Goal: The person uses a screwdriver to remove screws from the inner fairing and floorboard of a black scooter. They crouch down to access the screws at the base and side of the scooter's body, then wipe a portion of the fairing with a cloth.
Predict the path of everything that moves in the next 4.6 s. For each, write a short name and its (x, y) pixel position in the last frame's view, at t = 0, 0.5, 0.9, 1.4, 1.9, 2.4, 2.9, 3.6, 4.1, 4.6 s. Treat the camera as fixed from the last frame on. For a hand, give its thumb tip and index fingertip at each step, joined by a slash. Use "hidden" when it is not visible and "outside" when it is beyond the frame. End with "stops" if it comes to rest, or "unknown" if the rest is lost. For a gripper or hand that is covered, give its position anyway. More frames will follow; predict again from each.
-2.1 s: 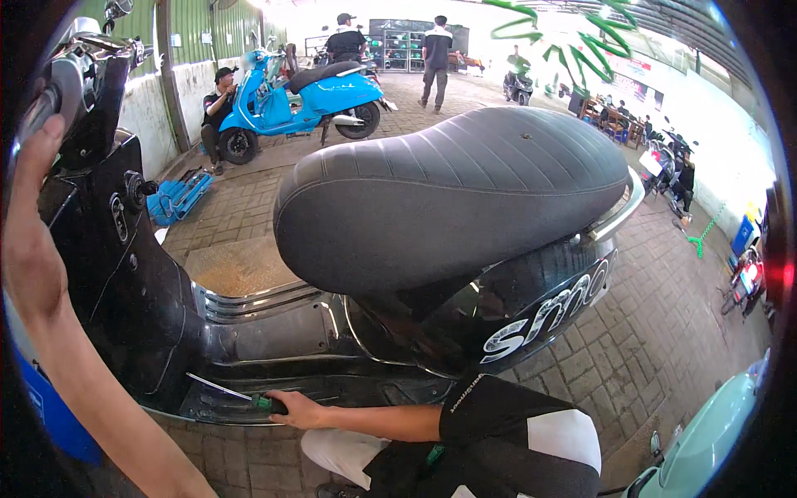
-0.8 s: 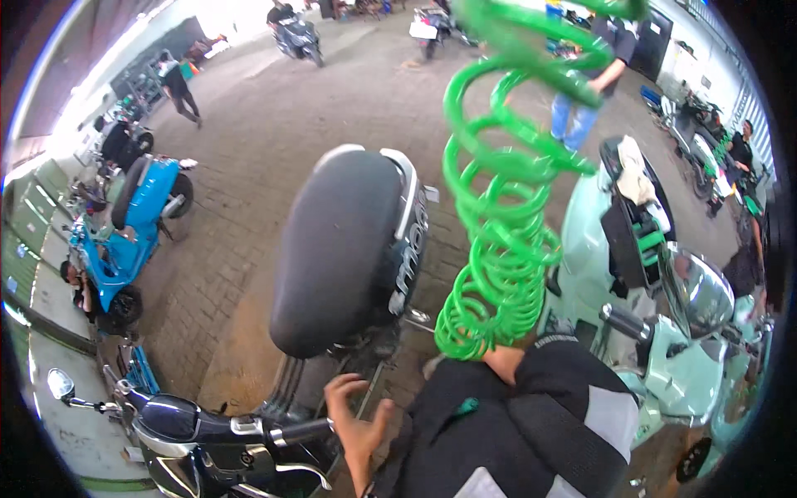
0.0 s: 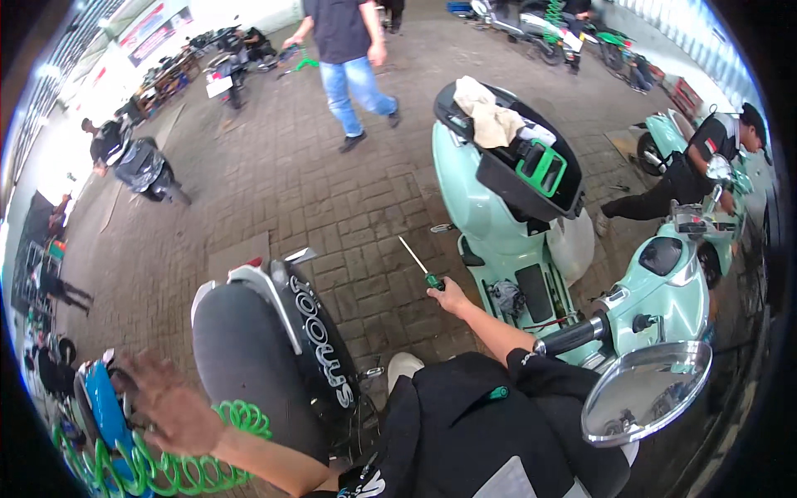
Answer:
green-handled screwdriver: (426, 274) (442, 219) (454, 174) (408, 219) (390, 229) (411, 229) (388, 223) (250, 302) (268, 437) (277, 450)
green coiled air hose: (168, 463) (152, 407) stops
left hand: (142, 430)/(119, 369) (97, 381)/(80, 372) (134, 308)/(133, 308) (220, 304)/(211, 306) (212, 307)/(205, 309) (220, 315)/(214, 318) (246, 363)/(239, 370) unknown
right hand: (430, 290)/(438, 285) (462, 216)/(457, 215) (448, 169)/(450, 173) (415, 236)/(415, 225) (397, 245)/(398, 234) (414, 244)/(418, 233) (397, 229)/(397, 221) (267, 303)/(253, 296) (275, 431)/(263, 428) (283, 437)/(269, 440)

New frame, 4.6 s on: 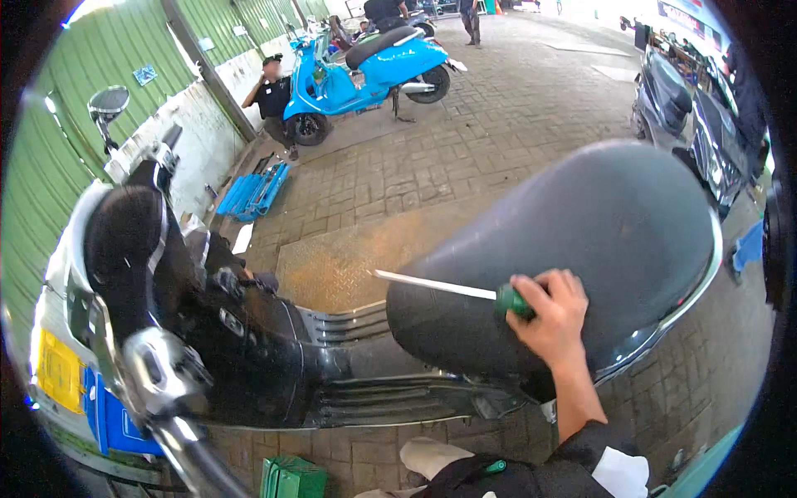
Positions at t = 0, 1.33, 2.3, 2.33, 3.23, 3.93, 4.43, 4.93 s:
green-handled screwdriver: (486, 295) (355, 418) (352, 413) (359, 411) (358, 411) (360, 409) (351, 414) (353, 413)
left hand: (232, 460)/(206, 453) (319, 414)/(327, 408) (313, 409)/(314, 404) (318, 406)/(322, 400) (324, 411)/(325, 405) (326, 409)/(326, 400) (322, 412)/(326, 405) (312, 427)/(300, 419)
right hand: (513, 310)/(516, 285) (373, 424)/(365, 410) (355, 421)/(344, 405) (363, 417)/(356, 401) (372, 410)/(368, 400) (373, 409)/(369, 399) (374, 410)/(370, 399) (379, 408)/(362, 401)

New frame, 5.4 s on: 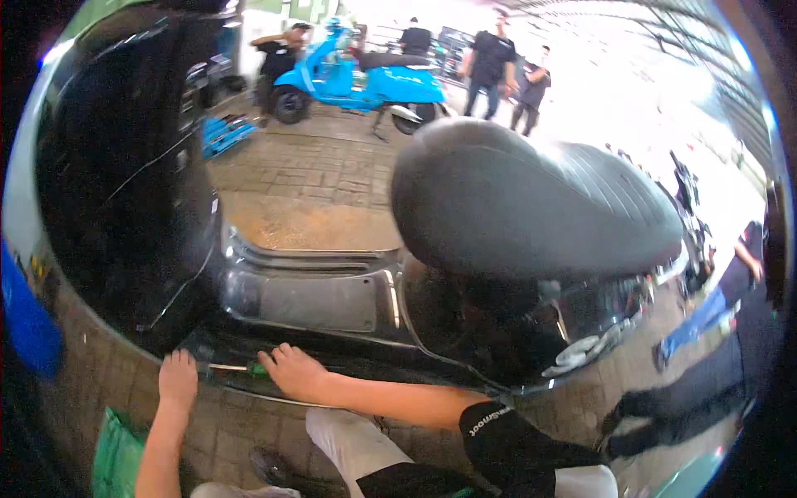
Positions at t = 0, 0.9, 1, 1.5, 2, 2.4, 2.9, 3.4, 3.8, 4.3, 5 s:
green-handled screwdriver: (247, 369) (250, 356) (261, 328) (157, 149) (133, 128) (126, 119) (117, 133) (118, 140) (135, 135) (152, 138) (137, 128)
left hand: (191, 367)/(188, 359) (194, 362)/(189, 359) (196, 361)/(191, 356) (192, 360)/(187, 352) (196, 362)/(192, 353) (197, 361)/(192, 355) (191, 365)/(186, 362) (192, 363)/(187, 360) (191, 370)/(188, 368) (243, 382)/(244, 373) (231, 349)/(224, 335)
right hand: (283, 376)/(263, 355) (289, 365)/(263, 346) (301, 345)/(279, 324) (234, 174)/(198, 134) (192, 103)/(190, 97) (209, 136)/(165, 109) (197, 150)/(185, 120) (178, 180)/(171, 132) (195, 174)/(185, 145) (225, 181)/(197, 137) (198, 162)/(185, 145)

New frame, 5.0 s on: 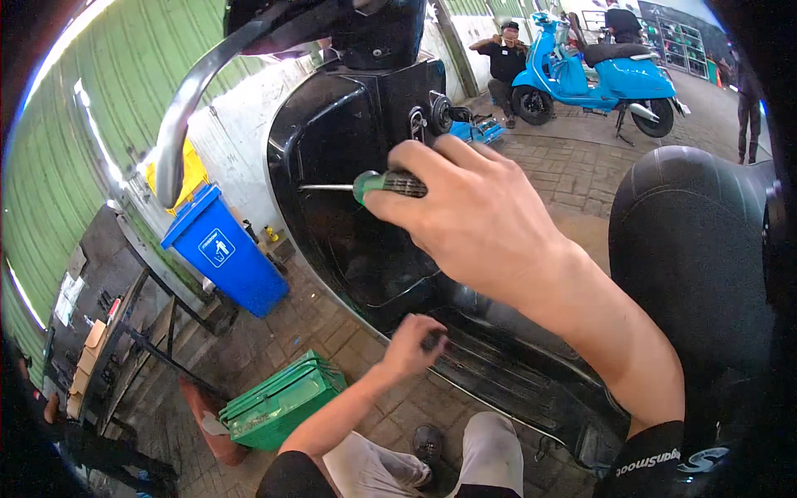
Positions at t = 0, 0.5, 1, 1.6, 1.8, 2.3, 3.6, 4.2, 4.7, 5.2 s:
green-handled screwdriver: (357, 188) (346, 175) (347, 179) (349, 183) (363, 180) (363, 170) (378, 176) (364, 178) (379, 182) (484, 263)
small metal screw: (300, 187) (300, 187) (300, 187) (300, 187) (300, 187) (300, 187) hidden (287, 191) (292, 185) (391, 206)
left hand: (442, 339)/(440, 326) (325, 181)/(352, 167) (319, 177)/(332, 167) (330, 172)/(344, 160) (336, 171)/(348, 152) (337, 169)/(342, 153) (342, 173)/(349, 169) (346, 166)/(348, 153) (328, 203)/(329, 188) (351, 225)/(374, 213)
right hand: (412, 211)/(400, 197) (374, 207)/(373, 174) (349, 176)/(352, 130) (418, 212)/(382, 172) (442, 218)/(424, 168) (428, 203)/(403, 169) (457, 207)/(432, 182) (424, 212)/(382, 176) (485, 206)/(438, 180) (557, 311)/(540, 285)

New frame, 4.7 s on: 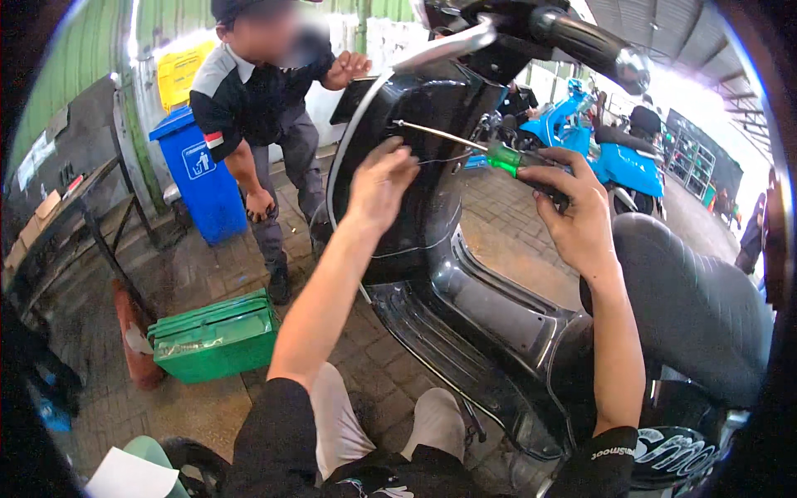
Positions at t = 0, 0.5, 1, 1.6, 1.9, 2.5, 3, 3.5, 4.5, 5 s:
green-handled screwdriver: (488, 153) (518, 236) (593, 236) (692, 224) (689, 236) (685, 230) stops
small metal screw: (397, 122) (422, 179) hidden hidden hidden hidden hidden hidden hidden hidden
white sheet of paper: hidden hidden hidden hidden hidden (380, 62) (417, 44) (414, 39) (410, 34) (413, 32)
left hand: (400, 151)/(398, 141) (405, 176)/(419, 176) (441, 313)/(438, 309) (326, 132)/(317, 116) (333, 126)/(327, 120) (349, 19)/(346, 14) (410, 35)/(407, 15) (393, 40)/(393, 41) (390, 41)/(396, 44) (397, 40)/(398, 49)
right hand: (545, 196)/(531, 169) (556, 283)/(553, 260) (626, 293)/(634, 268) (688, 270)/(698, 259) (688, 277)/(700, 268) (684, 273)/(694, 263) (679, 273)/(689, 263) (680, 274)/(690, 265) stops

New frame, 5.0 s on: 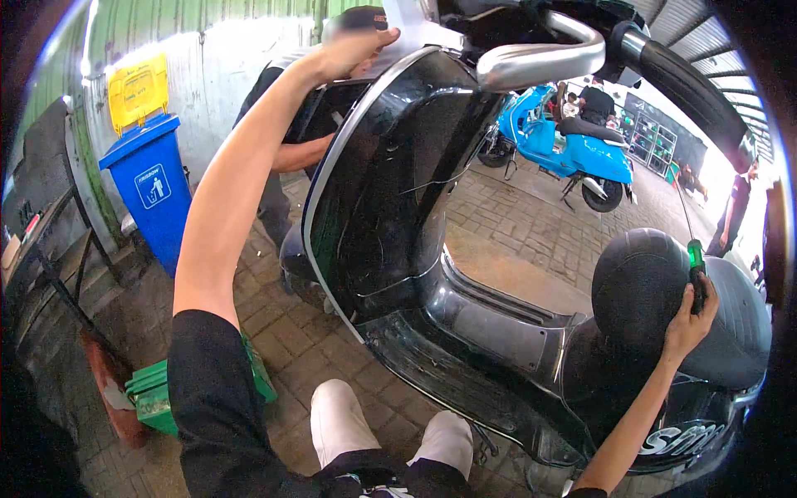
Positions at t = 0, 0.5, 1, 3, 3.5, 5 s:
green-handled screwdriver: (692, 243) (693, 242) (690, 242) (595, 93) (598, 106) hidden
white sheet of paper: (408, 27) (400, 31) (391, 34) stops
left hand: (391, 36)/(386, 47) (375, 26)/(372, 43) (348, 29)/(354, 31) (394, 101)/(373, 64) (486, 57)/(446, 40) (554, 158)/(530, 126)
right hand: (694, 286)/(703, 276) (695, 277)/(705, 269) (692, 284)/(702, 274) (573, 93)/(595, 77) (584, 110)/(598, 95) (585, 115)/(593, 99)

